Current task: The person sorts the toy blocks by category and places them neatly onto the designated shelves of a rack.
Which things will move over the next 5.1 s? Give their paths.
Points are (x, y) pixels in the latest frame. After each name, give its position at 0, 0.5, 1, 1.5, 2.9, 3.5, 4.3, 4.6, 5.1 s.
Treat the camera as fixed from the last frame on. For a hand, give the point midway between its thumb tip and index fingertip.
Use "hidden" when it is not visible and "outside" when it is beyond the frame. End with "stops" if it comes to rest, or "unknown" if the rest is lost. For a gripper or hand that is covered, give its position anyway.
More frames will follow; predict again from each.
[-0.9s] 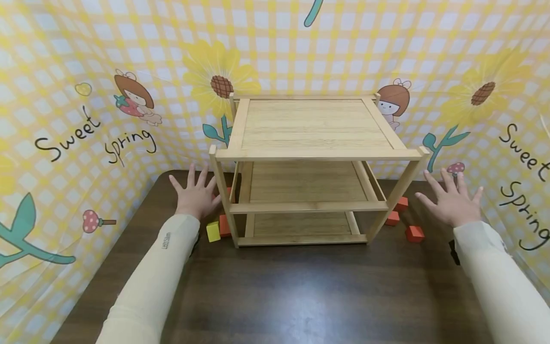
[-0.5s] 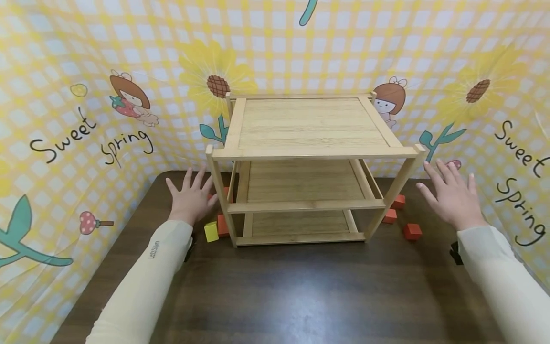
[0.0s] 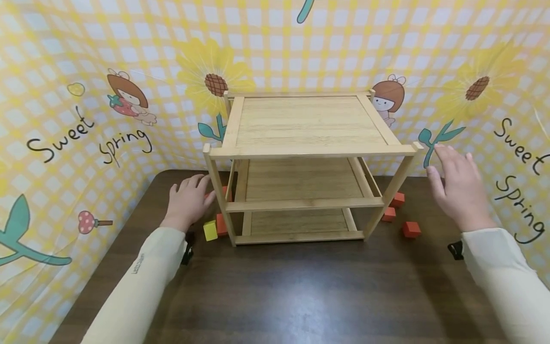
left hand: (205, 184) (203, 194) (200, 207) (201, 217) (205, 229) (202, 228) (199, 224) (199, 221) (201, 217)
right hand: (420, 155) (436, 140) (426, 134) (411, 138) unknown

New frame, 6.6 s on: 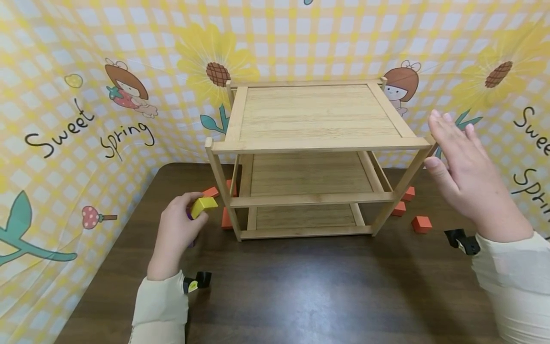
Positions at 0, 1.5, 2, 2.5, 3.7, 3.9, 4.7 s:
yellow triangular block: (203, 205) (194, 197) (193, 196) (207, 196) (267, 166) (278, 159) (310, 135)
left hand: (194, 203) (184, 195) (181, 194) (193, 194) (254, 166) (264, 158) (298, 132)

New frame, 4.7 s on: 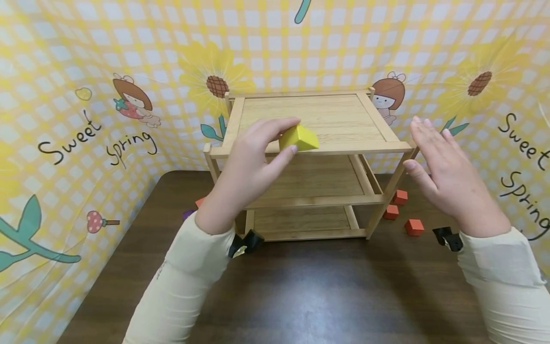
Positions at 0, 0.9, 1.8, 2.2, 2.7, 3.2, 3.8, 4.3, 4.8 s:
yellow triangular block: (299, 139) (341, 136) (368, 134) (373, 135) (373, 137) (373, 138) (373, 138) (367, 139) (367, 139)
left hand: (288, 136) (331, 132) (358, 130) (362, 131) (362, 134) (360, 136) (357, 134) (347, 143) (325, 161)

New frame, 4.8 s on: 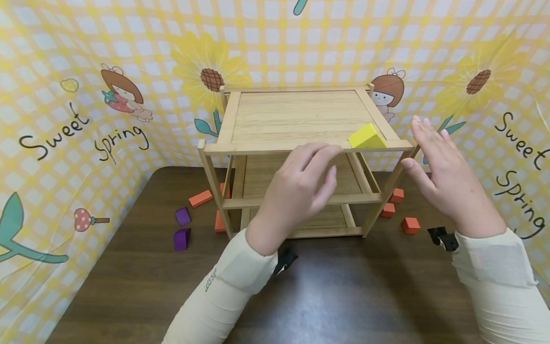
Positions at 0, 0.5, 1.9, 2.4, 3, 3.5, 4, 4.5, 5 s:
left hand: (325, 159) (280, 177) (183, 181) (182, 204) (179, 223) (178, 231) (179, 235) (178, 231) (179, 229)

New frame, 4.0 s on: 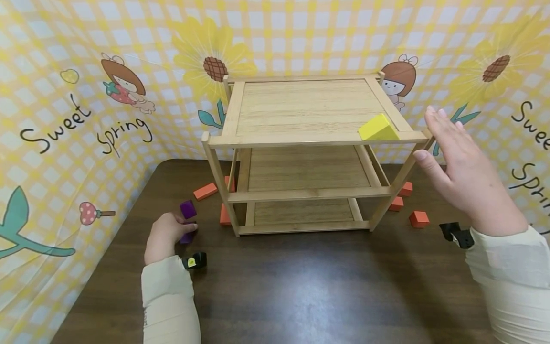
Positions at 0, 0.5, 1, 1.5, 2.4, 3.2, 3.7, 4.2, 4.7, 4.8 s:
purple triangular block: (187, 236) (187, 235) (190, 232) (193, 224) (192, 209) (188, 196) (190, 195) (195, 197) (202, 199) (204, 200)
left hand: (184, 229) (183, 226) (183, 224) (186, 219) (187, 206) (183, 193) (185, 194) (189, 194) (196, 195) (197, 196)

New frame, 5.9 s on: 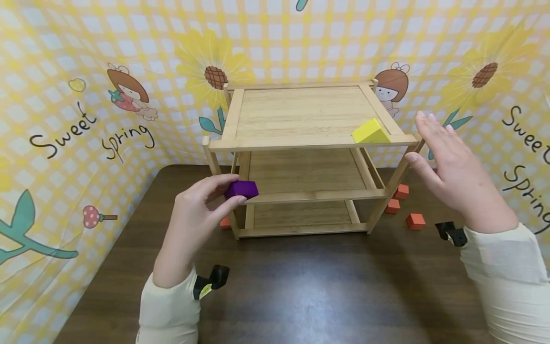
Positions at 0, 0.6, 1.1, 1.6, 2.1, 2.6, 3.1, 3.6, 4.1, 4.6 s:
purple triangular block: (242, 190) (266, 174) (285, 158) (291, 140) (300, 127) (313, 126) (320, 130) stops
left hand: (232, 189) (258, 174) (276, 156) (283, 137) (291, 124) (304, 122) (312, 125) stops

